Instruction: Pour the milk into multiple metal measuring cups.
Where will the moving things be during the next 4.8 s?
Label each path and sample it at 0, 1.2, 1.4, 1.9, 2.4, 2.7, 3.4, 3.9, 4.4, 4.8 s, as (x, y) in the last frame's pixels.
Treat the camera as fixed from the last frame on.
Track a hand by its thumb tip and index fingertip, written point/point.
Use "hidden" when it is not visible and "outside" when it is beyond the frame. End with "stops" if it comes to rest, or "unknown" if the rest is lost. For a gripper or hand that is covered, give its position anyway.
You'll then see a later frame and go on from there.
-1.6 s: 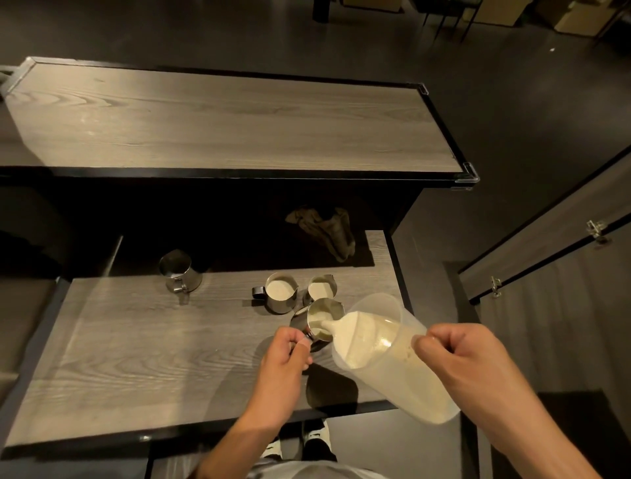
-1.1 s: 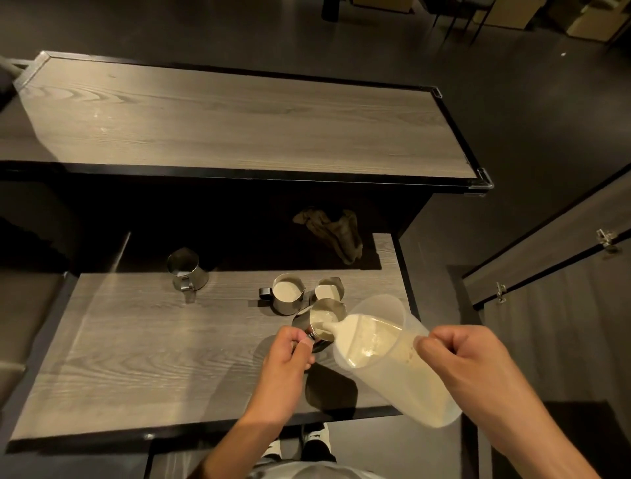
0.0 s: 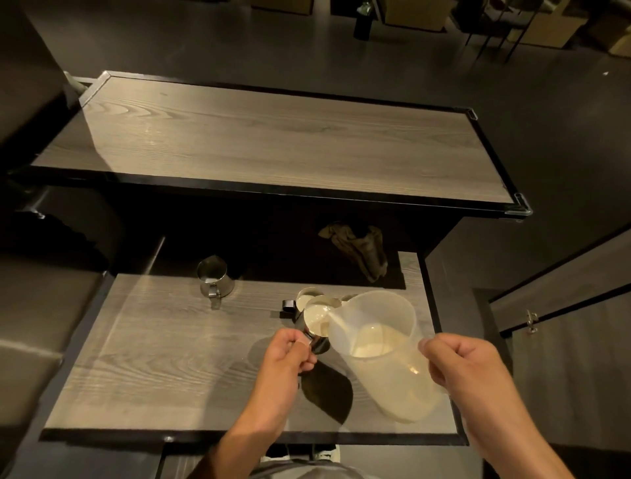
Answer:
translucent plastic milk jug: (386, 354) (369, 309) (367, 308) (360, 305) (352, 309) (349, 316) (393, 340) (399, 353) (396, 354) (393, 353)
small steel measuring cup: (317, 322) (265, 300) stops
small steel measuring cup: (215, 277) (215, 277) (215, 277) (214, 274) (202, 300) (260, 310) (329, 308) (341, 321) (338, 326) (335, 325)
left hand: (303, 345)/(313, 346) (257, 317)/(259, 318) (226, 313)/(214, 315) (215, 292)/(211, 292) (204, 318)/(211, 326) (254, 332)/(260, 337) (317, 326)/(319, 336) (325, 336)/(327, 344) (325, 339)/(326, 349) (322, 338)/(323, 349)
right hand: (415, 340)/(430, 374) (416, 324)/(425, 355) (414, 322)/(424, 347) (406, 317)/(424, 341) (397, 319)/(402, 337) (393, 319)/(401, 343) (419, 330)/(430, 366) (419, 334)/(437, 372) (410, 334)/(429, 368) (406, 332)/(426, 367)

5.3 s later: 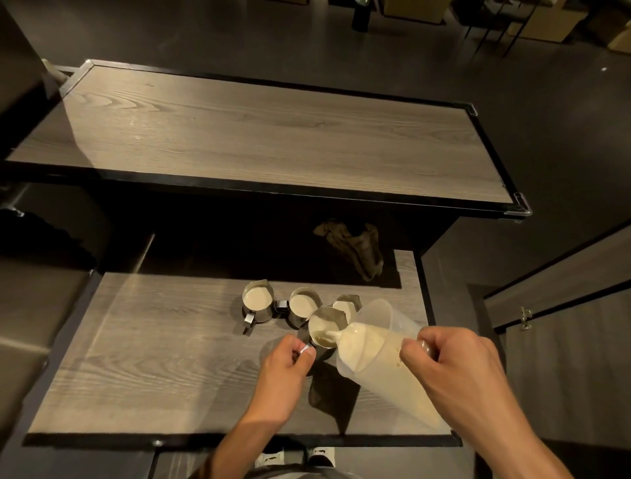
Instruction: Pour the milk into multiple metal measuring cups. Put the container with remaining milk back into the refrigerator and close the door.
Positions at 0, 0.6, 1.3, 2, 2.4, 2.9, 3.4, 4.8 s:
translucent plastic milk jug: (385, 361) (381, 361) (372, 354) (339, 310) (354, 309) (369, 307) (339, 290) hidden
small steel measuring cup: (325, 331) (321, 332) (309, 327) (205, 298) (212, 304) (219, 305) (196, 307) hidden
left hand: (312, 344)/(312, 356) (308, 345)/(309, 357) (299, 343)/(301, 359) (197, 317)/(203, 324) (209, 323)/(212, 329) (218, 325)/(220, 327) (263, 312)/(269, 261) unknown
right hand: (396, 339)/(416, 374) (393, 338)/(414, 376) (395, 337)/(405, 368) (383, 320)/(395, 354) (400, 329)/(411, 364) (415, 334)/(429, 370) (390, 307)/(407, 347) unknown

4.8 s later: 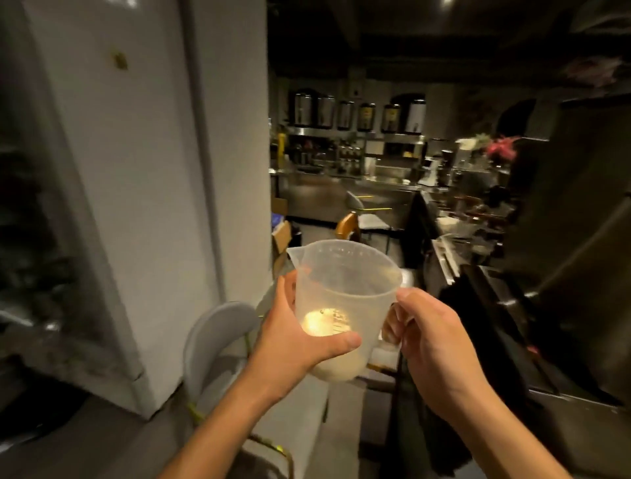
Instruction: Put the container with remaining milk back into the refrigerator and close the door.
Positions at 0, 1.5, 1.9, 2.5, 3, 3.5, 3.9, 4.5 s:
translucent plastic milk jug: (343, 308) outside outside outside outside outside outside outside
sliding glass refrigerator door: (39, 237) (39, 237) (39, 237) (39, 237) (39, 237) outside outside outside
left hand: (363, 343)/(316, 265) outside outside outside (3, 174)/(21, 175) (27, 205)/(32, 207) (25, 204)/(38, 200) (9, 200)/(25, 191)
right hand: (394, 289)/(400, 324) outside (15, 169)/(18, 179) (3, 170)/outside outside outside outside outside

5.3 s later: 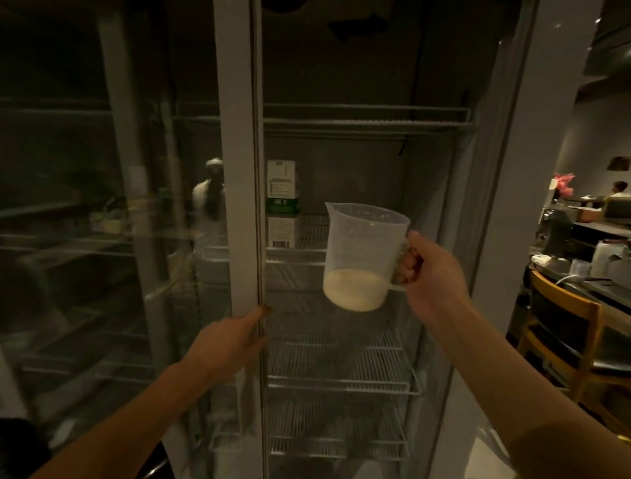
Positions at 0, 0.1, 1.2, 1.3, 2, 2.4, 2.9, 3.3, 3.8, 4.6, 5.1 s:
translucent plastic milk jug: (362, 257) (359, 245) (325, 203) (327, 202) (327, 215) (324, 219) (325, 218) (318, 209) (318, 209) hidden hidden
sliding glass refrigerator door: (123, 247) (120, 243) (129, 157) (129, 157) (129, 157) (129, 157) (129, 157) (112, 140) (137, 139) (280, 151) (341, 159)
left hand: (269, 332)/(272, 300) (262, 330)/(266, 300) (327, 226)/(312, 185) (328, 232)/(319, 194) (306, 222)/(288, 169) (289, 223)/(269, 168) (285, 218)/(271, 169) (263, 228)/(237, 172) (292, 231)/(278, 184) (368, 251)/(372, 200) (416, 254)/(423, 201)
right hand: (407, 236)/(413, 250) (406, 226)/(410, 242) (345, 191)/(344, 187) (344, 191)/(342, 188) (345, 203)/(343, 205) (340, 208)/(337, 211) (342, 201)/(342, 209) (331, 206)/(347, 192) (349, 225)/(365, 199) (381, 268)/(395, 213) (420, 271)/(444, 219)

